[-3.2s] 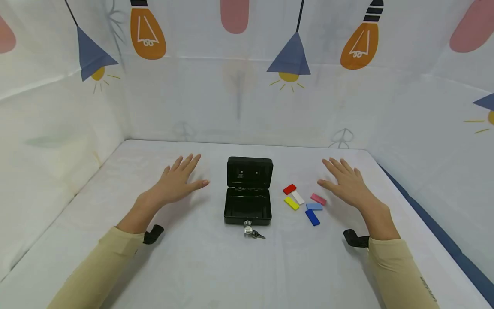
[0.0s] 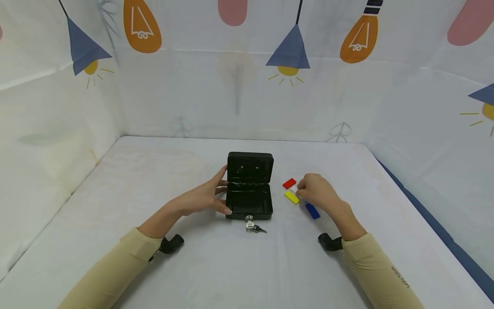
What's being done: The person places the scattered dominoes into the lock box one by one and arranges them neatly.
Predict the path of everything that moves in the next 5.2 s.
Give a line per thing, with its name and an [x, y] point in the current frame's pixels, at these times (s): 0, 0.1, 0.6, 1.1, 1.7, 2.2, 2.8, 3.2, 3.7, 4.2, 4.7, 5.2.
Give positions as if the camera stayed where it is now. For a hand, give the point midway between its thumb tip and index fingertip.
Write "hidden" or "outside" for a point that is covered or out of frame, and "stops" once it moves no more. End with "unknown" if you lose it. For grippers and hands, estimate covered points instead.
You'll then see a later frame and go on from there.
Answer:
white domino: [296, 191] [296, 191] [295, 190] [295, 190] [290, 190] [278, 188] [262, 190] [255, 192] [245, 195] [239, 199] [236, 199] [233, 197]
right hand: [300, 193] [299, 193] [298, 192] [299, 193] [294, 190] [280, 188] [264, 190] [255, 192] [246, 195] [240, 200] [238, 200] [235, 196]

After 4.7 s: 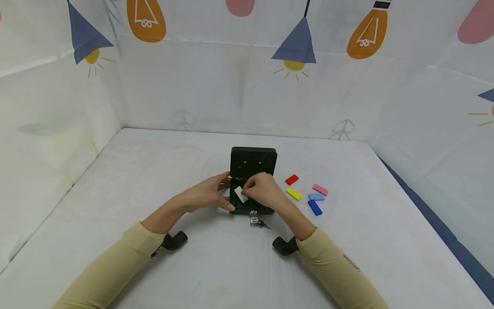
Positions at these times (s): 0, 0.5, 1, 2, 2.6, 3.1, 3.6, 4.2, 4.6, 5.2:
right hand: [242, 195] [240, 191] [237, 194] [239, 194] [250, 191] [259, 187] [273, 183] [284, 186] [287, 189] [294, 190]

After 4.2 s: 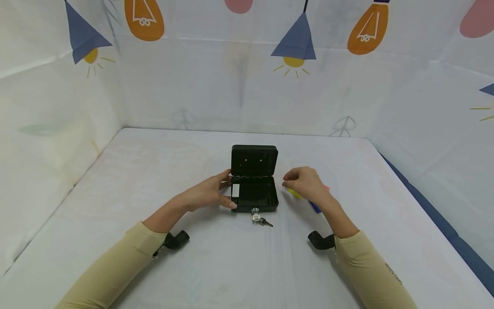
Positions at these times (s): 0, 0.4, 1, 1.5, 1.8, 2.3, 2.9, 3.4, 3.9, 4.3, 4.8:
right hand: [285, 184] [288, 186] [295, 188] [296, 192] stops

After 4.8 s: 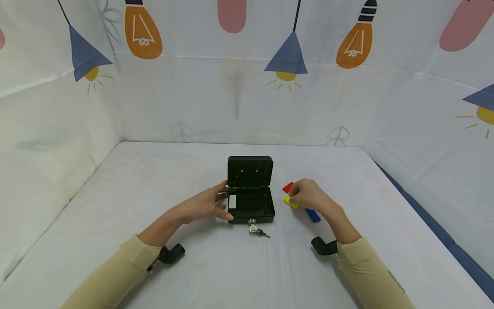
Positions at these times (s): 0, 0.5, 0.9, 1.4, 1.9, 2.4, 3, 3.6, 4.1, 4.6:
yellow domino: [291, 202] [289, 199] [289, 196] [285, 195] [277, 195] [271, 195] [262, 195] [252, 197] [246, 200] [244, 202]
right hand: [292, 202] [291, 198] [291, 195] [286, 194] [279, 194] [273, 194] [263, 194] [252, 196] [246, 199] [245, 200]

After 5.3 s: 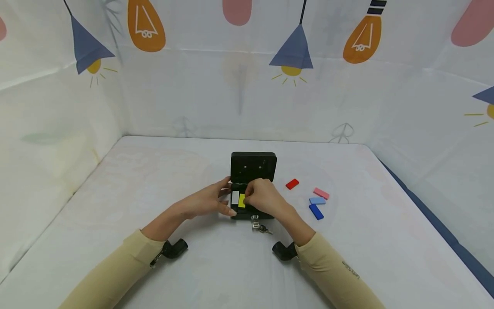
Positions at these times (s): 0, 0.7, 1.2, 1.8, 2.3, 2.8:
right hand: [244, 202] [245, 198] [250, 192] [263, 186] [271, 187] [281, 188]

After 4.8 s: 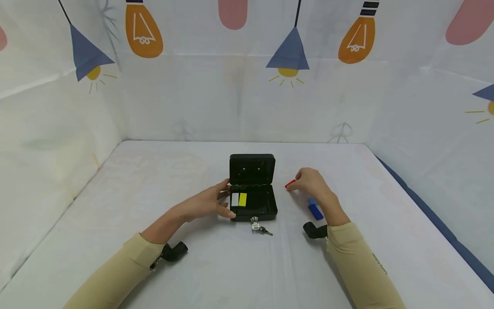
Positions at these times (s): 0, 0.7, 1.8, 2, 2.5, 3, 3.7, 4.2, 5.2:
red domino: [290, 184] [291, 182] [283, 180] [282, 181] [275, 185] [269, 189] [259, 194] [254, 197] [250, 199]
right hand: [294, 186] [292, 187] [284, 183] [282, 183] [275, 187] [269, 192] [257, 196] [253, 200] [249, 202]

